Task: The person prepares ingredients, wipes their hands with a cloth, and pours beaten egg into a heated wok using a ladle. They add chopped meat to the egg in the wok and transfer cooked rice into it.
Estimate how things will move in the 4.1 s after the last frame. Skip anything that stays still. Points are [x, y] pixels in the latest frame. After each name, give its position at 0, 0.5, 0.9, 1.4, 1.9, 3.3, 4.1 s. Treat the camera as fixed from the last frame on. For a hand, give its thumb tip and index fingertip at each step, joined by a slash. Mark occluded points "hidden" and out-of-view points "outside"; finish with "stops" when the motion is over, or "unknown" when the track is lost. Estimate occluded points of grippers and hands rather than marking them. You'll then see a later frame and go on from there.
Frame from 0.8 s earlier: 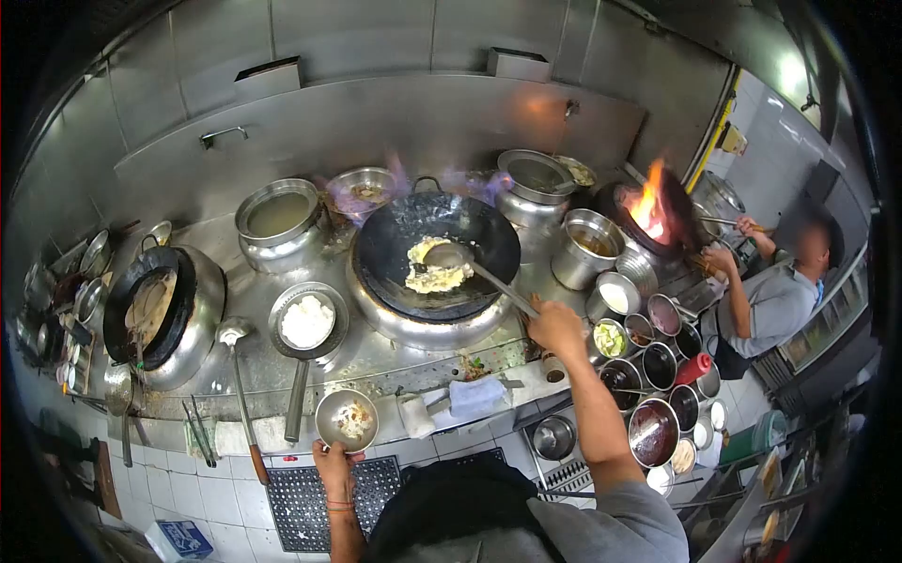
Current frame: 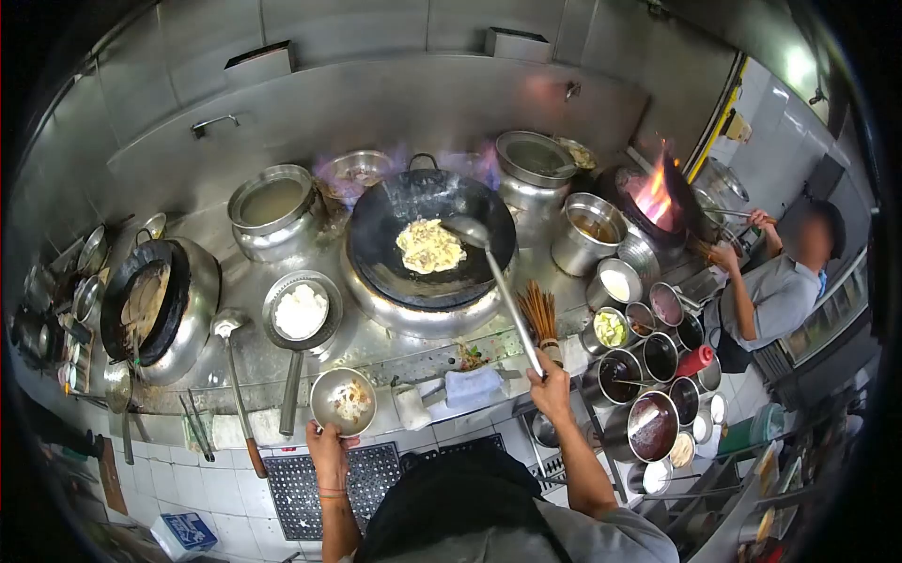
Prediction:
long steel ladle with wooden grip: [505, 291] [571, 340] [563, 342] [566, 342] [566, 350] stops
small steel bowl with meat scraps: [342, 403] [407, 413] [467, 406] [352, 413] [350, 410] hidden hidden
left hand: [334, 427]/[328, 420] [390, 432]/[383, 426] [445, 420]/[437, 414] [346, 431]/[340, 425] [336, 424]/[333, 412] [536, 476]/[535, 471] [465, 294]/[455, 303]
right hand: [534, 373]/[538, 351] [570, 399]/[581, 383] [562, 403]/[577, 383] [563, 400]/[580, 381] [547, 445]/[557, 428] outside [551, 439]/[549, 434]

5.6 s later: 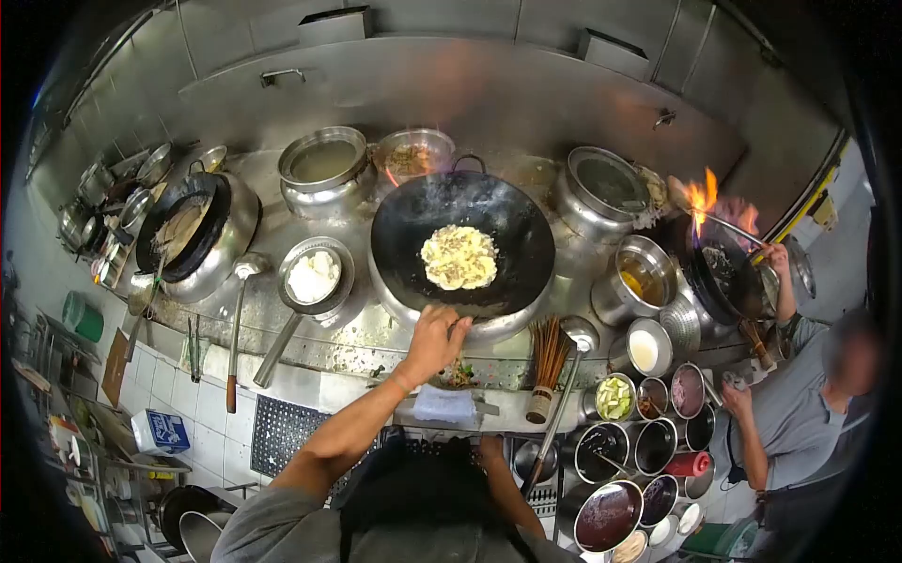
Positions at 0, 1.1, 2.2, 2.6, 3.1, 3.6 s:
steel rice bowl: [314, 274] [314, 274] [319, 273] [438, 208] [486, 142] [471, 223]
left hand: [468, 320]/[456, 325] [306, 384]/[310, 382] [288, 301]/[295, 297] [408, 218]/[415, 212] [461, 173]/[466, 167] [444, 215]/[446, 216]
right hand: [479, 431]/[476, 432] [499, 405]/[496, 407] [484, 406]/[485, 409] [468, 458]/[474, 455] [509, 510]/[505, 509] [479, 530]/[477, 526]

